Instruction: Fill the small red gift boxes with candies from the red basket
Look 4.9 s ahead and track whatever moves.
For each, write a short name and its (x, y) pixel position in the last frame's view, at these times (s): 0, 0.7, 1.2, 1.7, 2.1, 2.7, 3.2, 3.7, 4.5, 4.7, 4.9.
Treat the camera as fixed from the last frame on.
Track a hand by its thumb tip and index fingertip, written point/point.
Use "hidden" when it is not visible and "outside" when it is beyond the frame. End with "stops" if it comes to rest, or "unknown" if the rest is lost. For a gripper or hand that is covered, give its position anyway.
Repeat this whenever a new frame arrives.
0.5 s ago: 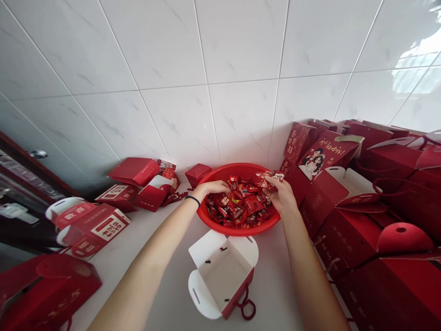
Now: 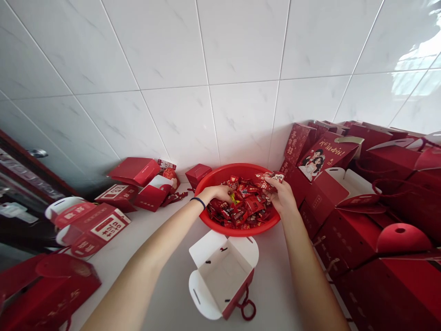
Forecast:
left hand: (232, 206)/(234, 199) (240, 190)/(235, 194) (233, 208)/(234, 203) (236, 189)/(236, 188) (235, 187)/(238, 184) (257, 177)/(258, 169) (234, 213)/(235, 205) (222, 192)/(228, 189) (217, 220)/(221, 218) (223, 216)/(228, 215) (229, 215)/(233, 211)

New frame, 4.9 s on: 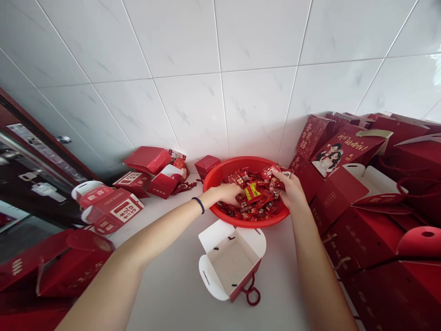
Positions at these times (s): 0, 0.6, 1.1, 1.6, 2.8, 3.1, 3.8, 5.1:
handful of red wrapped candies: (276, 177) (276, 178) (276, 179) (275, 178) (276, 178) (275, 177) (263, 186) (226, 280)
small orange-red wrapped candy: hidden hidden hidden hidden hidden (247, 193) (226, 284) hidden
left hand: (236, 207)/(239, 203) (242, 195)/(246, 197) (240, 204)/(251, 194) (245, 218)/(252, 210) unknown
right hand: (268, 170)/(273, 171) (268, 170)/(271, 171) (268, 171)/(272, 171) (268, 170)/(273, 171) (268, 171)/(273, 172) (267, 173)/(271, 171) (251, 191)/(255, 186) (221, 228)/(235, 230)

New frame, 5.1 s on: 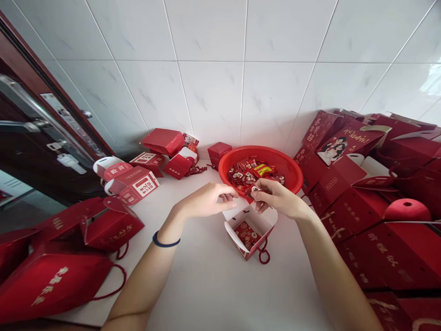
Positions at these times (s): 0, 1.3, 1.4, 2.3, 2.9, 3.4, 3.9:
red gift box with white double-happiness label: (249, 231) (247, 231) (249, 233) (248, 242) (248, 244) (246, 237) (252, 231)
left hand: (237, 203)/(238, 205) (232, 230)/(232, 213) (230, 235)/(232, 214) (245, 241)/(239, 229) (248, 245)/(245, 229) (246, 240)/(240, 222) (254, 234)/(251, 215)
right hand: (247, 193)/(256, 197) (269, 233)/(278, 220) (271, 242)/(275, 223) (256, 236)/(257, 210) (266, 227)/(260, 220) (263, 227)/(273, 240) (276, 226)/(276, 217)

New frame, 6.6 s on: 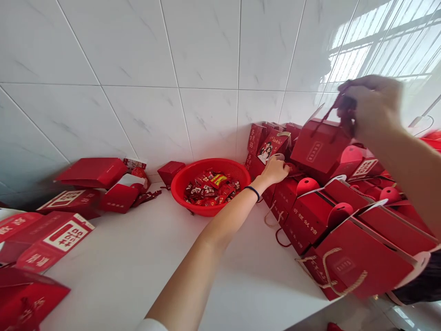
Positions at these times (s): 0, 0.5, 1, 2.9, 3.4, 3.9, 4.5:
red gift box with white double-happiness label: (320, 149) (287, 149) (287, 154) (287, 157) (281, 158) stops
left hand: (286, 165)/(287, 172) (285, 168)/(276, 158) (281, 173)/(268, 156) (283, 174)/(277, 161) (204, 156)/(208, 151) (178, 173)/(162, 163) (140, 159)/(162, 167)
right hand: (340, 95)/(328, 95) (294, 115)/(289, 113) (294, 127)/(289, 125) unknown

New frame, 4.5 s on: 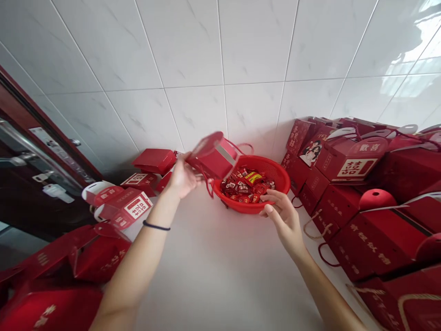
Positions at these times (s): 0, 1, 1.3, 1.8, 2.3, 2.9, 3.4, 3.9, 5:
small red gift box with cord handles: (214, 157) (253, 237) (248, 243) (244, 248) (246, 236) stops
left hand: (192, 151)/(207, 159) (243, 209)/(244, 216) (245, 227)/(254, 225) (227, 259)/(244, 222) (232, 248)/(242, 217) (232, 194)/(234, 188) (239, 206)/(245, 192) (244, 182)/(246, 179) (238, 174)/(240, 167)
right hand: (267, 204)/(266, 194) (275, 226)/(267, 217) (271, 228)/(259, 226) (256, 267)/(248, 220) (262, 244)/(261, 211) (269, 181)/(268, 183) (260, 204)/(251, 191) (252, 171)/(252, 173) (257, 165)/(258, 167)

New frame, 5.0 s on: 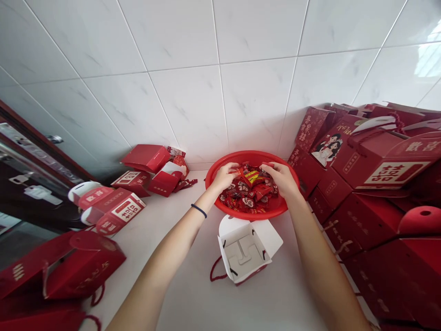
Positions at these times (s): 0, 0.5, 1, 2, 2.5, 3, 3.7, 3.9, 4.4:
handful of red wrapped candies: hidden (253, 172) (266, 167) (279, 168) (278, 169) (272, 169) (277, 166) stops
left hand: (237, 174)/(240, 165) (247, 172)/(246, 164) (237, 174)/(243, 171) (241, 190)/(250, 183) (246, 165)/(249, 161) (262, 166)/(264, 161) (257, 193)/(258, 187) (254, 183)/(256, 178) (242, 168)/(247, 167)
right hand: (259, 165)/(260, 167) (253, 170)/(256, 167) (262, 164)/(267, 165) (278, 156)/(275, 160) (275, 156)/(270, 159) (265, 160)/(272, 162) (277, 158)/(274, 157) (278, 158)/(277, 156) (280, 155)/(281, 156)

